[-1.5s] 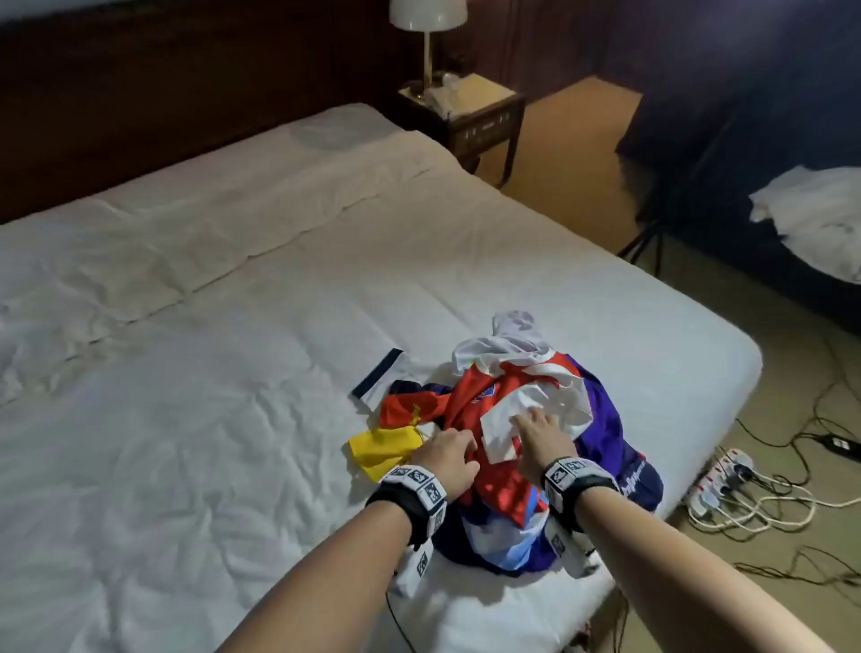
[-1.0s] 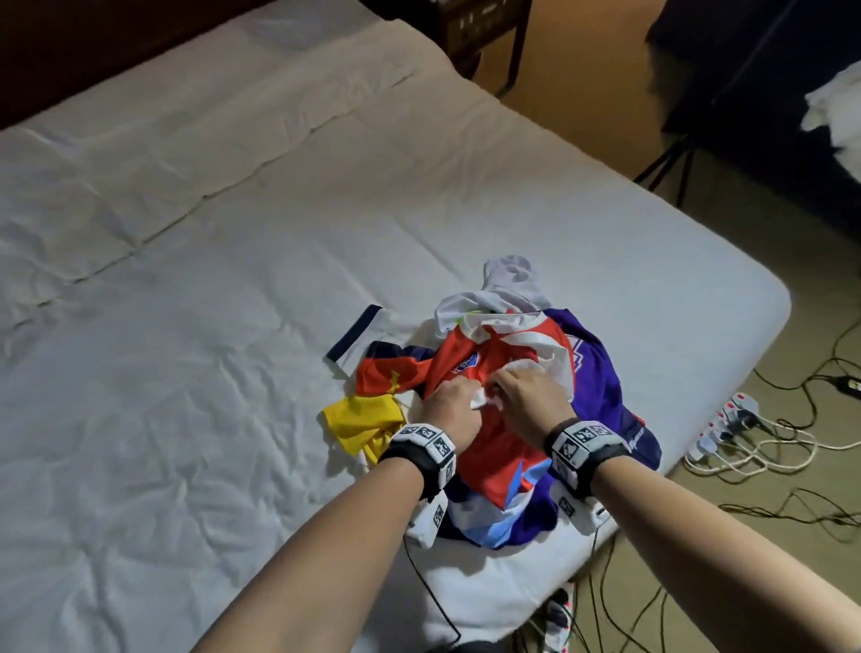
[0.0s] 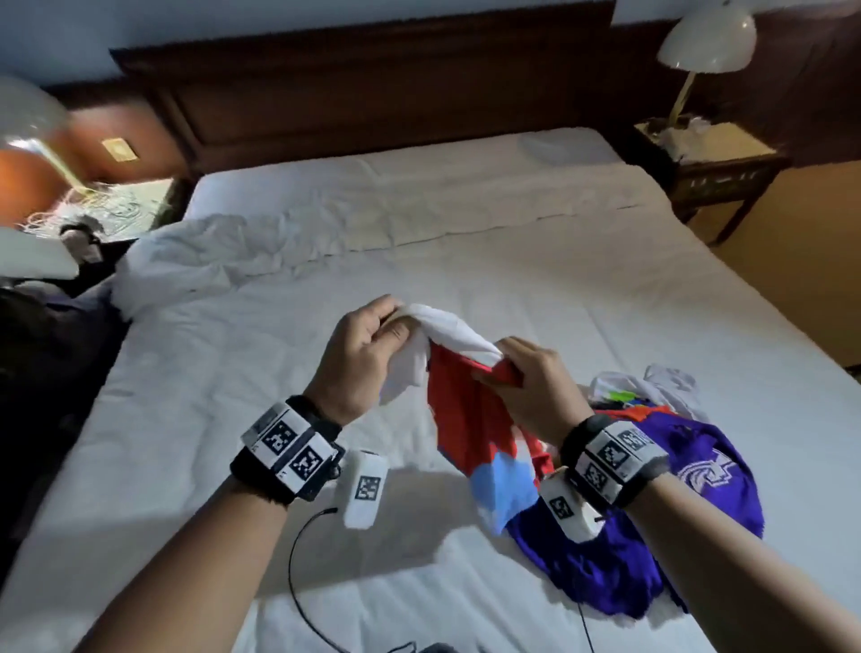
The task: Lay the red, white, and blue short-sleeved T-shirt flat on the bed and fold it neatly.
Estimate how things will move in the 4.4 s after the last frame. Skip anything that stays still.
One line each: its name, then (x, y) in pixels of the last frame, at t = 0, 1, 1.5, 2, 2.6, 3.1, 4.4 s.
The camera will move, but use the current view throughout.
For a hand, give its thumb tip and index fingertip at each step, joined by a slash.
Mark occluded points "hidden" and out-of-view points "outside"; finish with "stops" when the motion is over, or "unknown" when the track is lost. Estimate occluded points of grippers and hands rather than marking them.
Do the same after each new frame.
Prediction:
red, white and blue T-shirt: (471, 411) (335, 435) (393, 440) (401, 470) (400, 506) (374, 526) (347, 488)
left hand: (406, 323)/(413, 334) (312, 280)/(296, 329) (402, 527)/(390, 474) (376, 386)/(388, 386) (393, 480)/(380, 459) (368, 450)/(360, 466) (306, 405)/(315, 415)
right hand: (490, 379)/(491, 375) (370, 458)/(378, 459) (418, 326)/(389, 336) (402, 481)/(416, 464) (393, 414)/(393, 422) (376, 438)/(364, 440) (372, 398)/(372, 398)

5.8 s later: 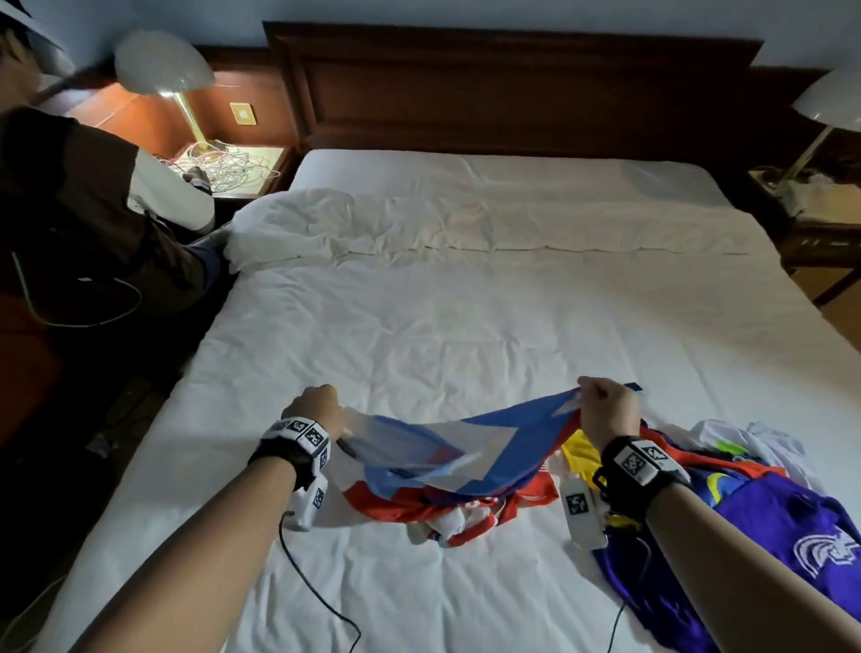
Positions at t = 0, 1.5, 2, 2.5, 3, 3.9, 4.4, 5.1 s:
red, white and blue T-shirt: (460, 464) (450, 442) (449, 458) (446, 452) (446, 460) stops
left hand: (331, 411)/(325, 407) (278, 553)/(284, 544) (291, 603)/(285, 618) (307, 560)/(296, 569) (415, 570)/(406, 531) (393, 503)/(377, 473) (418, 450)/(408, 422) (398, 381)/(382, 363)
right hand: (588, 387)/(577, 386) (606, 545)/(598, 533) (582, 587)/(594, 587) (566, 558)/(578, 564) (477, 569)/(488, 533) (475, 514)/(490, 487) (470, 457)/(479, 430) (471, 390)/(486, 372)

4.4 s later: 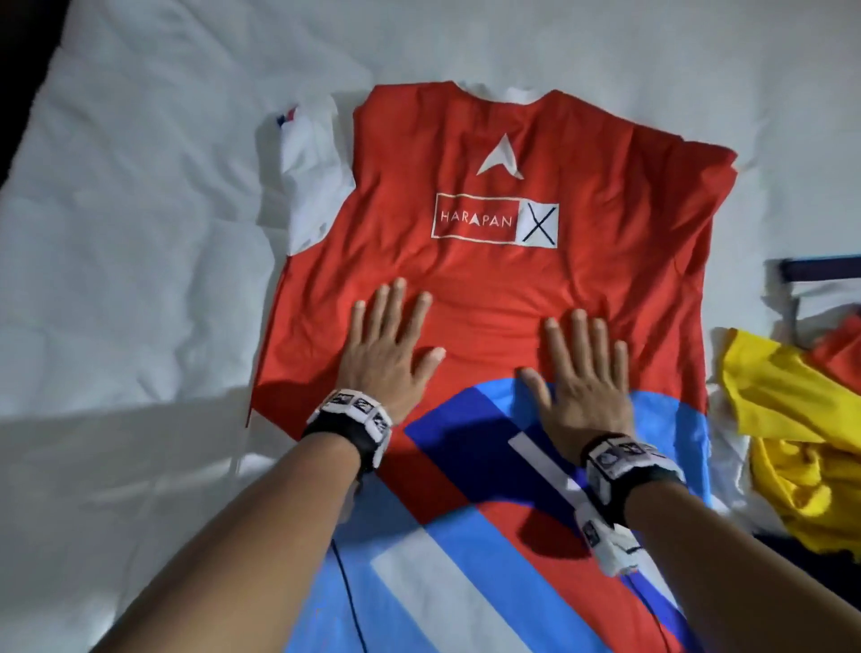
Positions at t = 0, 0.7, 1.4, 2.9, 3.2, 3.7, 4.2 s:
red, white and blue T-shirt: (484, 377) (484, 377) (484, 377) (518, 323) (481, 321) (485, 332) (478, 337)
left hand: (434, 351)/(419, 297) (405, 213)/(374, 173) (430, 159)/(413, 117) (623, 147)/(632, 146) (669, 241)/(665, 195) (656, 265)/(634, 224) (654, 270)/(631, 227)
right hand: (530, 372)/(553, 323) (548, 241)/(584, 203) (568, 179)/(606, 149) (776, 209)/(845, 220) (761, 276)/(786, 284) (815, 215)/(797, 248) (791, 262)/(782, 308)

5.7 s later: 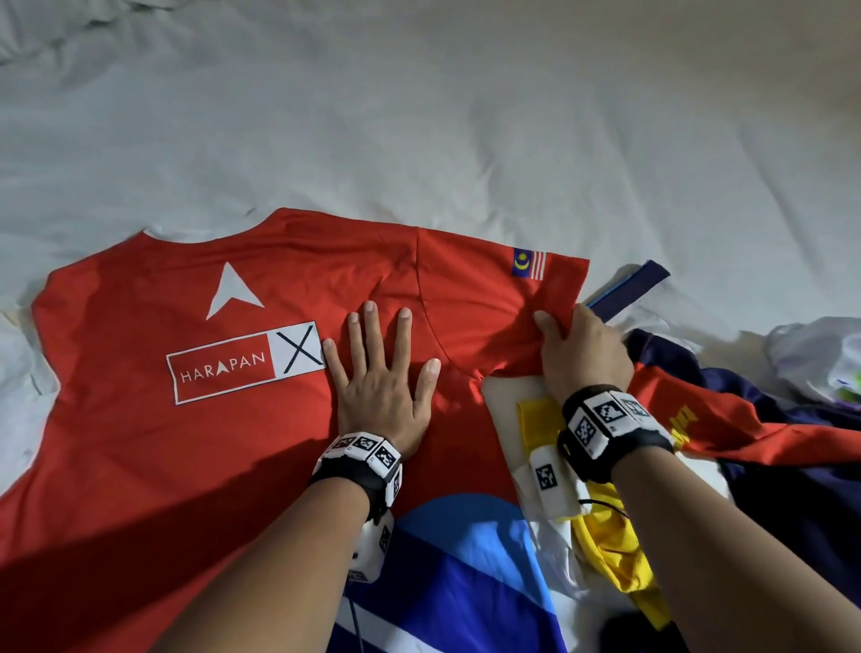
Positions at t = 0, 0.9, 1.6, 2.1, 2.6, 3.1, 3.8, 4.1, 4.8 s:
red, white and blue T-shirt: (262, 498) (273, 526) (273, 526) (284, 514) (254, 512) (257, 510) (302, 518) stops
left hand: (430, 361)/(400, 314) (429, 364)/(398, 314) (183, 470)/(195, 446) (50, 420)/outside outside outside (9, 401)/outside (68, 354)/(10, 321) (89, 319)/(56, 282)
right hand: (550, 311)/(574, 322) (479, 342)/(488, 295) (276, 440)/(300, 383) (87, 460)/(124, 395) (114, 449)/(139, 390) (108, 450)/(132, 392) (96, 440)/(123, 385) (234, 367)/(255, 313) (305, 285)/(331, 241)

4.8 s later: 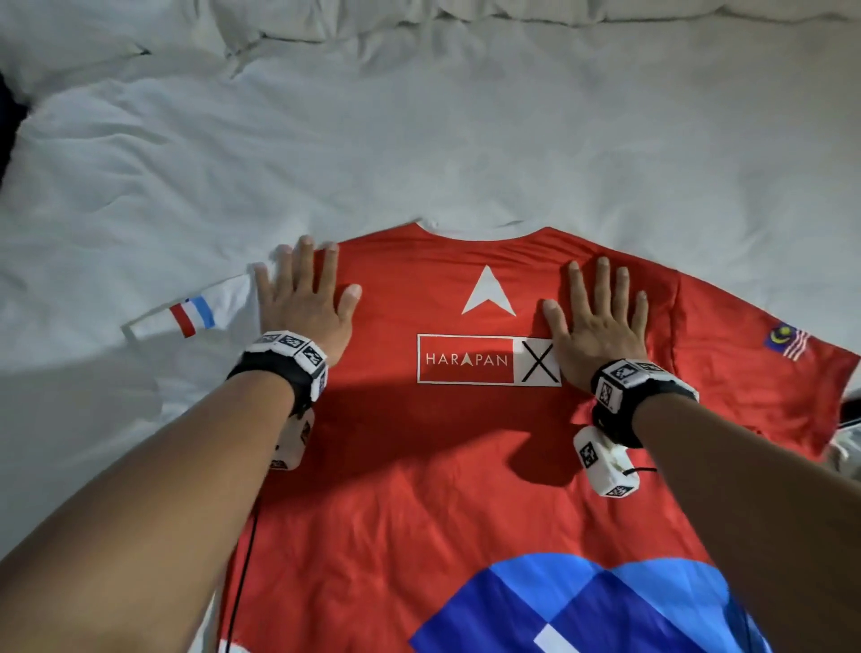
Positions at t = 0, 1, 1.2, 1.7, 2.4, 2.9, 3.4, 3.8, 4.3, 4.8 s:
red, white and blue T-shirt: (484, 512) (484, 512) (484, 512) (484, 512) (484, 512) (484, 512) (484, 512) (484, 512) (484, 512) (472, 539)
left hand: (350, 285)/(326, 244) (459, 540)/(446, 475) (321, 542)/(295, 485) outside/(365, 615) outside outside/(463, 652) outside/(539, 633) (581, 619)/(556, 558) (758, 494)/(679, 459) (694, 465)/(675, 467)
right hand: (552, 303)/(577, 267) (533, 537)/(544, 475) (644, 539)/(668, 481) outside/(557, 614) outside outside outside/(656, 644) (712, 621)/(716, 574) (735, 367)/(744, 324) (705, 336)/(720, 323)

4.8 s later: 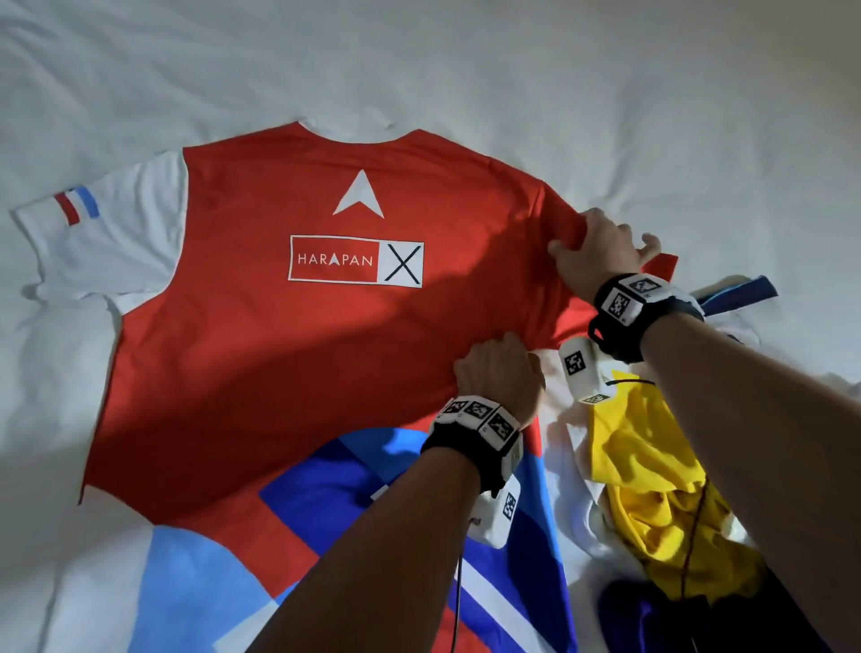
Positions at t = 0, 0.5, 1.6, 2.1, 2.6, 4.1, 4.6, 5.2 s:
red, white and blue T-shirt: (336, 417) (308, 410) (275, 445) (261, 452) (261, 446) (284, 418) stops
left hand: (530, 353)/(518, 357) (385, 349)/(384, 368) (313, 586)/(312, 604) (295, 605)/(304, 651) (317, 632)/(309, 615) (340, 429)/(323, 384) (347, 465)/(330, 403) (351, 578)/(342, 512)
right hand: (558, 241)/(576, 231) (432, 191)/(440, 200) (447, 625)/(485, 631) outside (407, 646)/outside (369, 562)/(412, 500) (375, 563)/(411, 500) (402, 534)/(420, 475)

